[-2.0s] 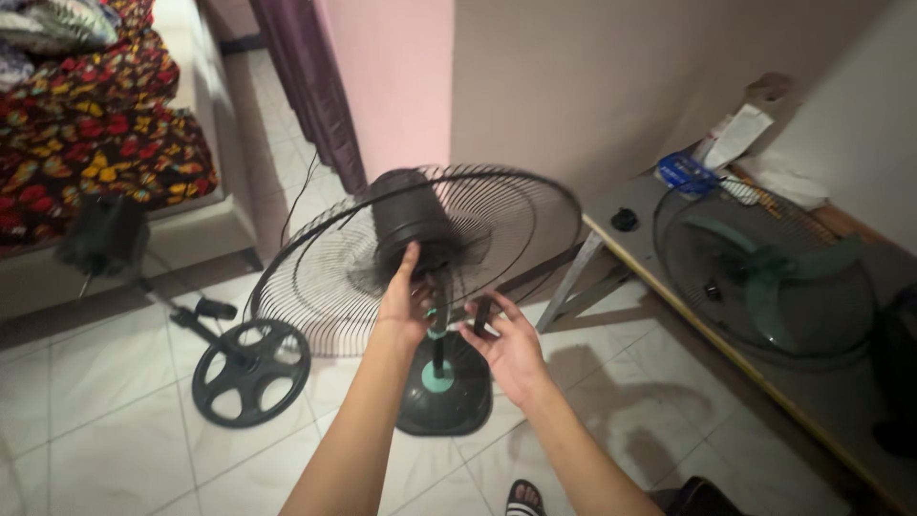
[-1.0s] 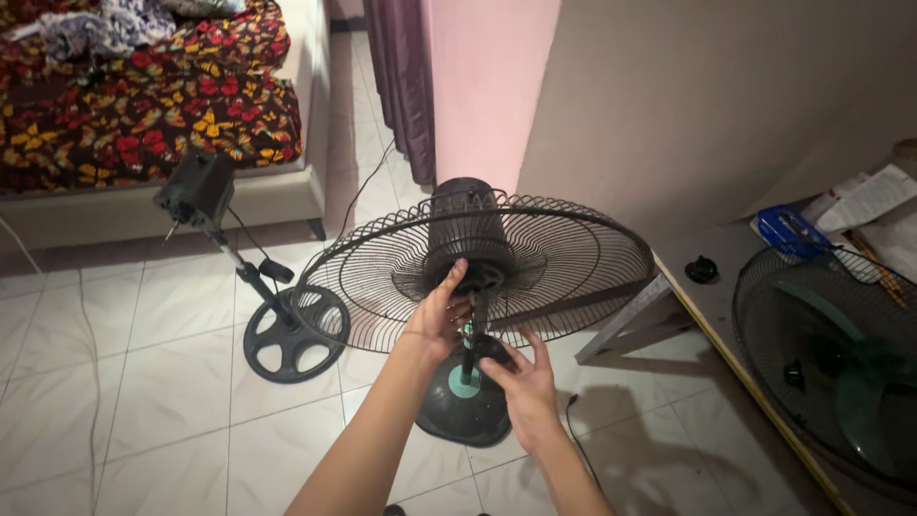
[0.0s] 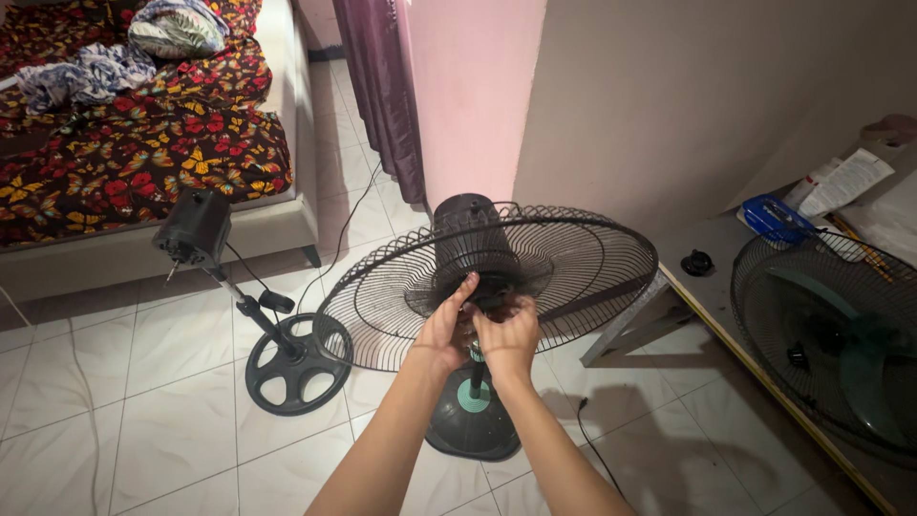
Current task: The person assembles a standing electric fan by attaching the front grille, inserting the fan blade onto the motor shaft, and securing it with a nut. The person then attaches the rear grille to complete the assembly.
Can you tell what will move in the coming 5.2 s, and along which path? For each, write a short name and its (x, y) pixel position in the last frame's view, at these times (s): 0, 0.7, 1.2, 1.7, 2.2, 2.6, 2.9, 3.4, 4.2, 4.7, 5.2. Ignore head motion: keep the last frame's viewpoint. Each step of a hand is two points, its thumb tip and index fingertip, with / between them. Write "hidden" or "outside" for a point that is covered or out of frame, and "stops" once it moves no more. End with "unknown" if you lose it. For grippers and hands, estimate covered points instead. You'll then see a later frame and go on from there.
right hand: (470, 307)/(503, 300) (473, 310)/(504, 298) (480, 301)/(501, 303) (507, 302)/(488, 308) (491, 296)/(486, 301) (497, 288)/(483, 297) (496, 290)/(486, 296) (502, 290)/(488, 300) (492, 291)/(480, 316) (513, 319)/(526, 307) (506, 308)/(510, 294)

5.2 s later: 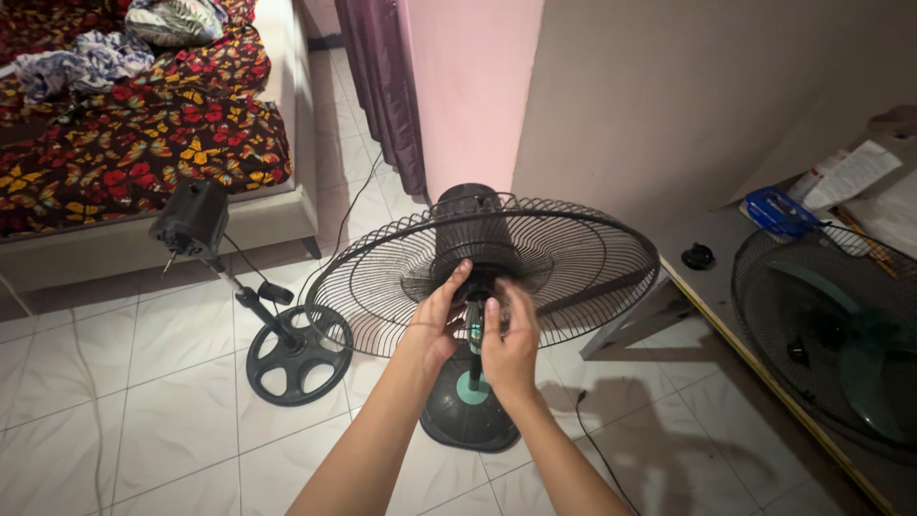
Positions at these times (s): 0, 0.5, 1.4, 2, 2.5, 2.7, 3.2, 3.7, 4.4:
right hand: (501, 300)/(506, 287) (487, 309)/(498, 289) (502, 305)/(501, 311) (498, 300)/(504, 288) (489, 311)/(491, 300) (508, 306)/(508, 324) (501, 308)/(504, 317) (506, 295)/(507, 295) (511, 302)/(510, 314)

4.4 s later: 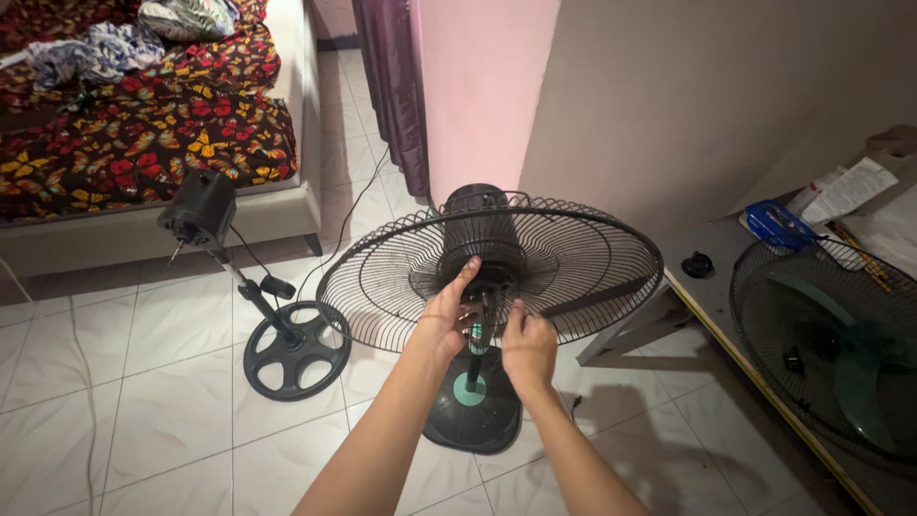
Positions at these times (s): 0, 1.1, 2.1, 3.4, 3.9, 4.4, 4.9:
left hand: (473, 263)/(478, 276) (462, 259)/(457, 290) (474, 267)/(477, 284) (469, 272)/(475, 291) (461, 274)/(466, 289) (462, 277)/(475, 293) (463, 275)/(479, 291)
right hand: (511, 302)/(510, 314) (468, 286)/(493, 281) (501, 284)/(495, 292) (463, 289)/(496, 301) (468, 290)/(499, 306) (473, 285)/(498, 295) (475, 300)/(492, 304)

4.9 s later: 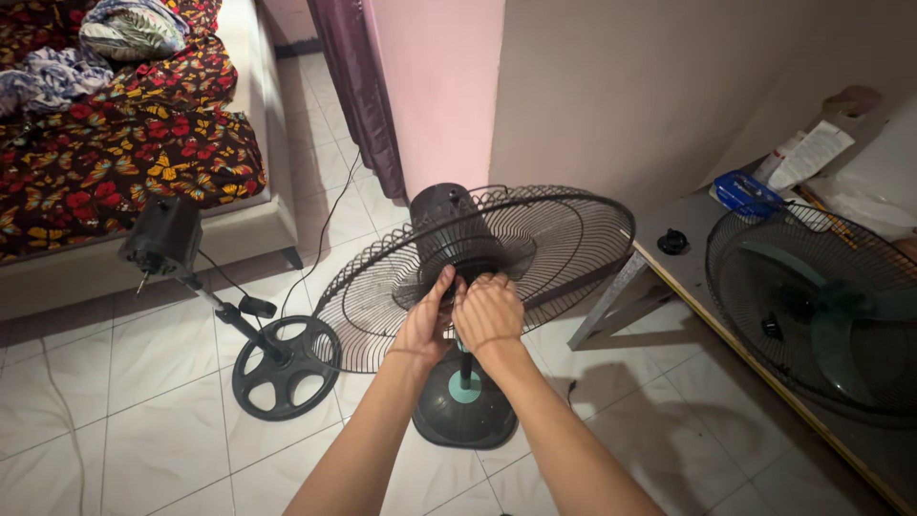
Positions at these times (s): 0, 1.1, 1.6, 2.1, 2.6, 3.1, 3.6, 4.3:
black plastic lock nut: (471, 278) (465, 284) (462, 282) (458, 291) (451, 279) (449, 283) stops
black wire rear fan grille: (471, 274) (468, 277) (460, 281) (457, 287) (454, 278) (455, 281) stops
left hand: (447, 269)/(466, 284) (449, 286)/(458, 291) (452, 283)/(451, 292) (457, 285)/(437, 294) (462, 279)/(427, 284) (461, 286)/(434, 287) (459, 297)/(434, 296) (459, 290)/(432, 284)
right hand: (461, 293)/(479, 296) (475, 275)/(480, 299) (470, 301)/(468, 279) (470, 288)/(472, 309) (474, 282)/(452, 306) (474, 287)/(443, 294) stops

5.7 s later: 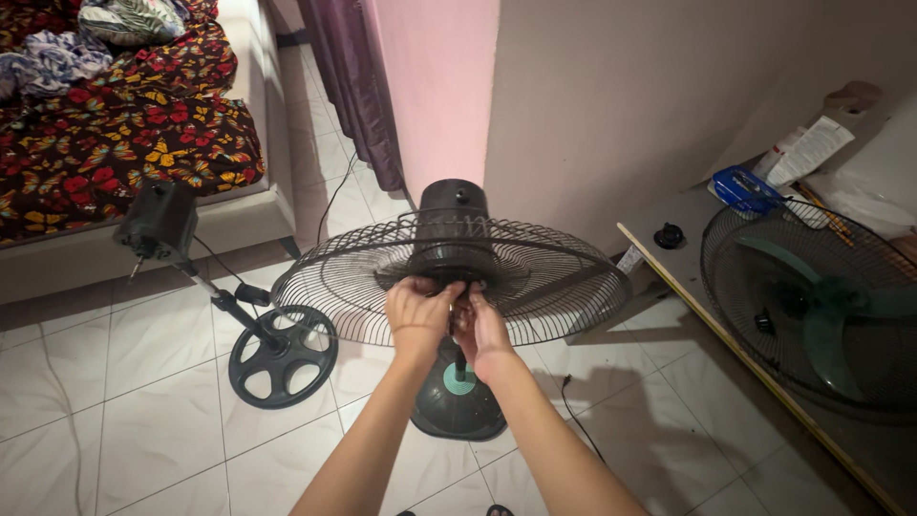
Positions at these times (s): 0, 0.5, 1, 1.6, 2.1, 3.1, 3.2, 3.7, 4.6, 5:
translucent green three-wing fan blade: (831, 297) (831, 297) (831, 297) (831, 297) (833, 312) (861, 293) (871, 281) (819, 371) outside (435, 501)
left hand: (458, 291)/(444, 290) (468, 377)/(472, 378) (692, 322)/(687, 296) (810, 290)/(796, 274) (790, 306)/(779, 291) (713, 292)/(704, 278) (714, 297)/(707, 280) (701, 398)/(687, 341) outside outside/(420, 499)
right hand: (473, 285)/(456, 292) (576, 364)/(544, 357) (777, 365)/(775, 352) (899, 354)/(900, 346) (805, 348)/(836, 349) (793, 322)/(854, 325) (795, 313)/(856, 312) (809, 507)/(756, 402) outside (465, 504)/(465, 475)

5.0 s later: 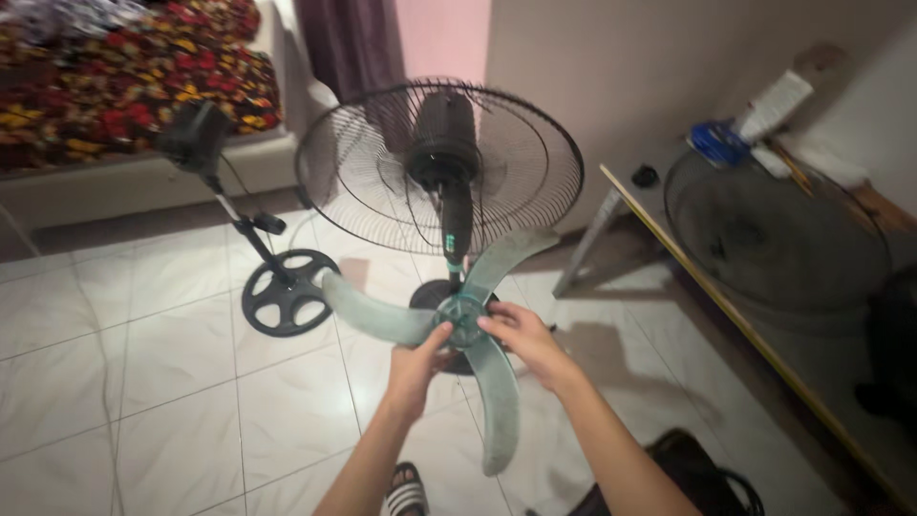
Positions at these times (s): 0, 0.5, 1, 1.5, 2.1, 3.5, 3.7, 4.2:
translucent green three-wing fan blade: (461, 320) (474, 302) (494, 294) (496, 310) (514, 299) (503, 265) stops
left hand: (446, 327)/(448, 322) (448, 309)/(456, 297) (485, 306)/(469, 272) (480, 332)/(506, 306) (490, 318)/(485, 302) (468, 241)/(501, 239) (465, 239)/(500, 237) (460, 258)/(495, 236)
right hand: (486, 320)/(483, 312) (487, 295)/(483, 284) (516, 294)/(516, 270) (520, 302)/(512, 297) (537, 285)/(523, 267) (522, 286)/(529, 225) (524, 283)/(527, 222) (507, 277)/(509, 238)

